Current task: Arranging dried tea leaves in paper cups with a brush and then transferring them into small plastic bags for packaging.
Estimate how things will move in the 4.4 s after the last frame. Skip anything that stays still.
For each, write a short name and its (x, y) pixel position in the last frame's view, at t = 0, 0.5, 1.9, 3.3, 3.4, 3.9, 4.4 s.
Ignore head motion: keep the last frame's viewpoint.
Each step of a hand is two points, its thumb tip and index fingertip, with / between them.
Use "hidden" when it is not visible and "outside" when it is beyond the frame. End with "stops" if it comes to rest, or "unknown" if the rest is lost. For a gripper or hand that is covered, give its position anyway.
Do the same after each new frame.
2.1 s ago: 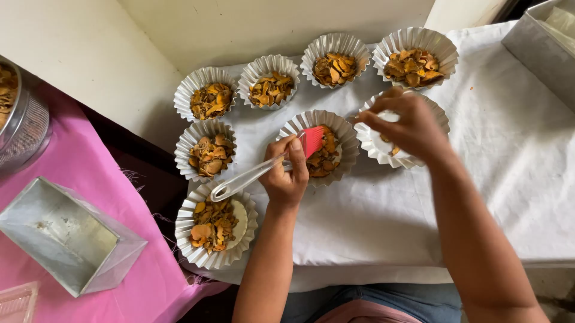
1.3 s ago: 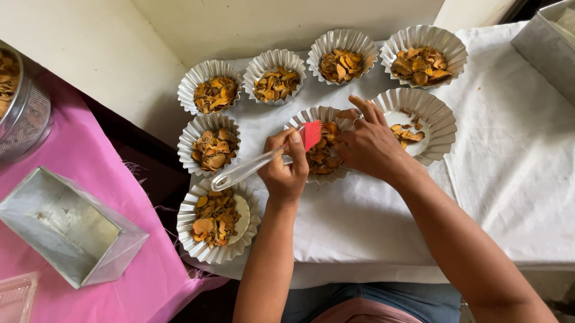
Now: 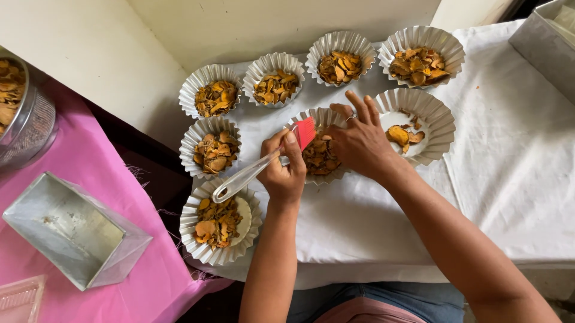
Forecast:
red silicone brush with clear handle: (269, 159) (269, 161) (270, 159) (273, 160) (273, 160) (279, 171) (272, 162)
left hand: (287, 132)/(288, 130) (294, 137)/(293, 134) (290, 135)/(289, 129) (294, 137)/(295, 132) (295, 136)/(295, 130) (300, 151)/(299, 142) (292, 143)/(289, 133)
right hand: (334, 146)/(331, 138) (333, 142)/(336, 133) (334, 149)/(333, 143) (344, 140)/(348, 135) (338, 138)/(341, 136) (335, 134)/(337, 130) (404, 132)/(407, 131)

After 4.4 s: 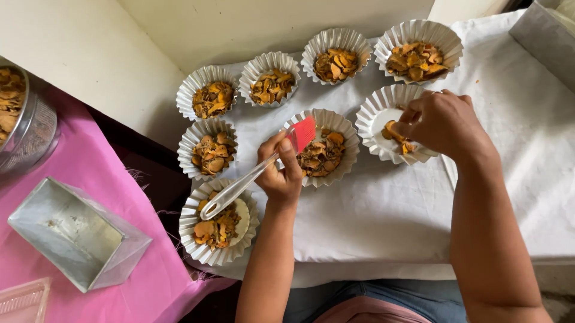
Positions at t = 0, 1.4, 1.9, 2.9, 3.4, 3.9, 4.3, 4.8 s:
red silicone brush with clear handle: (265, 164) (262, 164) (267, 160) (266, 154) (261, 156) (271, 178) (272, 164) (266, 163)
round dried orange slice: hidden (325, 138) (329, 133) (388, 130) hidden hidden hidden hidden
left hand: (284, 144)/(281, 134) (283, 139)/(281, 132) (290, 143)/(292, 140) (288, 137)/(287, 132) (282, 132)/(285, 131) (287, 156)/(284, 142) (292, 143)/(296, 138) (287, 139)/(290, 135)
right hand: (400, 128)/(403, 127) (329, 137)/(326, 130) (336, 129)/(334, 123) (398, 123)/(392, 113) (322, 154)/(330, 150) (324, 132)/(323, 137) (362, 107)/(371, 108) (335, 139)/(328, 129)

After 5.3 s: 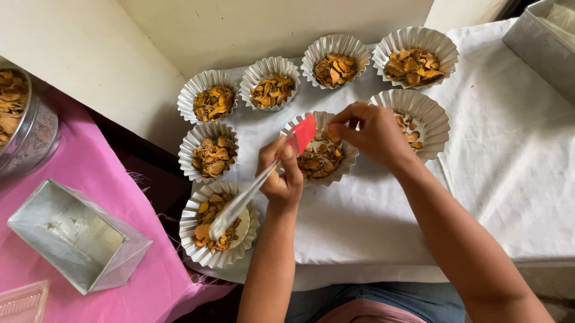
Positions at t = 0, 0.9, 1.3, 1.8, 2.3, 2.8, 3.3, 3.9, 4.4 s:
red silicone brush with clear handle: (269, 171) (264, 162) (264, 163) (274, 157) (266, 155) (261, 155) (261, 157) (272, 161) (262, 161)
left hand: (287, 151)/(285, 140) (283, 138)/(282, 131) (283, 139)/(283, 132) (296, 142)/(298, 142) (287, 138)/(290, 138) (284, 135)/(285, 133) (283, 136)/(286, 135) (296, 143)/(298, 143) (285, 142)/(286, 137)
right hand: (332, 132)/(332, 124) (325, 156)/(323, 139) (322, 158)/(321, 150) (325, 138)/(324, 131) (344, 123)/(343, 113) (354, 131)/(360, 124) (332, 162)/(334, 153) (328, 128)/(329, 122) (383, 123)/(377, 123)

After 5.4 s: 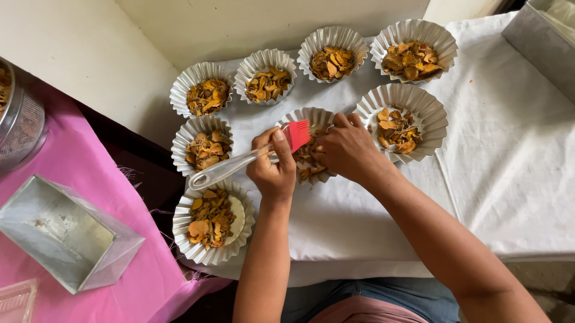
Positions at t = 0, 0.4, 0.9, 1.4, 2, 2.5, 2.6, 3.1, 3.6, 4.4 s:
red silicone brush with clear handle: (255, 154) (257, 154) (267, 168) (261, 156) (257, 155) (251, 162) (256, 166) (264, 152) (258, 153) (251, 165)
left hand: (277, 132)/(279, 131) (278, 132)/(282, 131) (290, 149)/(284, 138) (286, 133)/(288, 132) (279, 133)/(283, 132) (271, 141)/(270, 135) (274, 147)/(271, 138) (289, 135)/(288, 132) (282, 132)/(285, 132) (269, 146)/(268, 139)
right hand: (315, 159)/(325, 151) (322, 143)/(329, 143) (321, 124)/(319, 118) (369, 104)/(375, 95) (311, 156)/(316, 146) (319, 130)/(316, 128) (323, 119)/(320, 117) (406, 118)/(394, 114) (329, 158)/(333, 154) (324, 130)/(325, 124)

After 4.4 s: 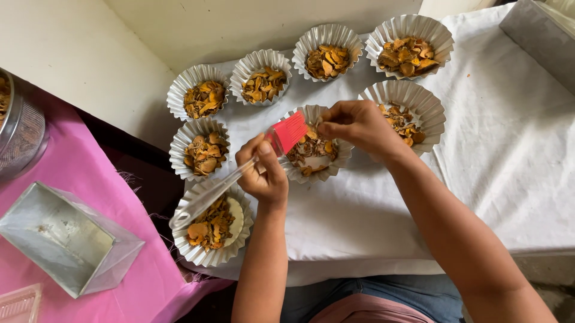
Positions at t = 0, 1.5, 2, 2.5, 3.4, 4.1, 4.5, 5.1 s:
red silicone brush with clear handle: (246, 166) (244, 162) (256, 159) (251, 159) (241, 160) (250, 161) (252, 155) (248, 154)
left hand: (264, 146)/(263, 140) (262, 137)/(261, 132) (282, 138)/(281, 135) (273, 138)/(271, 131) (258, 134)/(258, 131) (268, 135)/(268, 130) (275, 138)/(278, 134) (269, 136)/(269, 129)
right hand: (319, 129)/(321, 123) (308, 149)/(318, 143) (305, 128)/(308, 123) (366, 110)/(370, 110) (305, 160)/(301, 140) (307, 125)/(306, 118) (306, 120)/(307, 115) (374, 110)/(384, 111)

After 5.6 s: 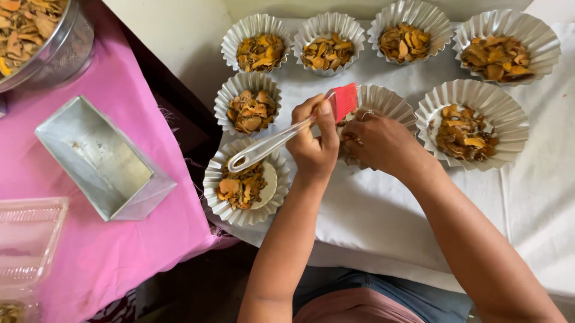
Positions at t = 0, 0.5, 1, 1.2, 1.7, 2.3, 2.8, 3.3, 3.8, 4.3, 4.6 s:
red silicone brush with clear handle: (297, 127) (304, 129) (316, 122) (309, 120) (308, 118) (306, 120) (304, 130) (330, 120) (313, 112) (348, 117) (294, 125)
pinch of dried orange slices: hidden hidden hidden hidden hidden (353, 131) (375, 102) (389, 84) (483, 113) hidden hidden
left hand: (323, 101)/(322, 95) (335, 106)/(333, 100) (340, 103)/(341, 100) (335, 105)/(336, 100) (335, 105)/(335, 99) (334, 100)/(335, 98) (332, 110)/(333, 102) (357, 111)/(356, 111) (341, 106)/(341, 105) (374, 121)/(372, 120) (321, 104)/(320, 99)
right hand: (347, 147)/(348, 133) (367, 113)/(364, 103) (374, 101)/(372, 93) (400, 97)/(398, 82) (424, 110)/(436, 112) (359, 139)/(363, 131) (368, 111)/(371, 110) (384, 90)/(387, 90) (485, 118)/(489, 108) (475, 93)/(475, 90) (363, 134)/(369, 109)

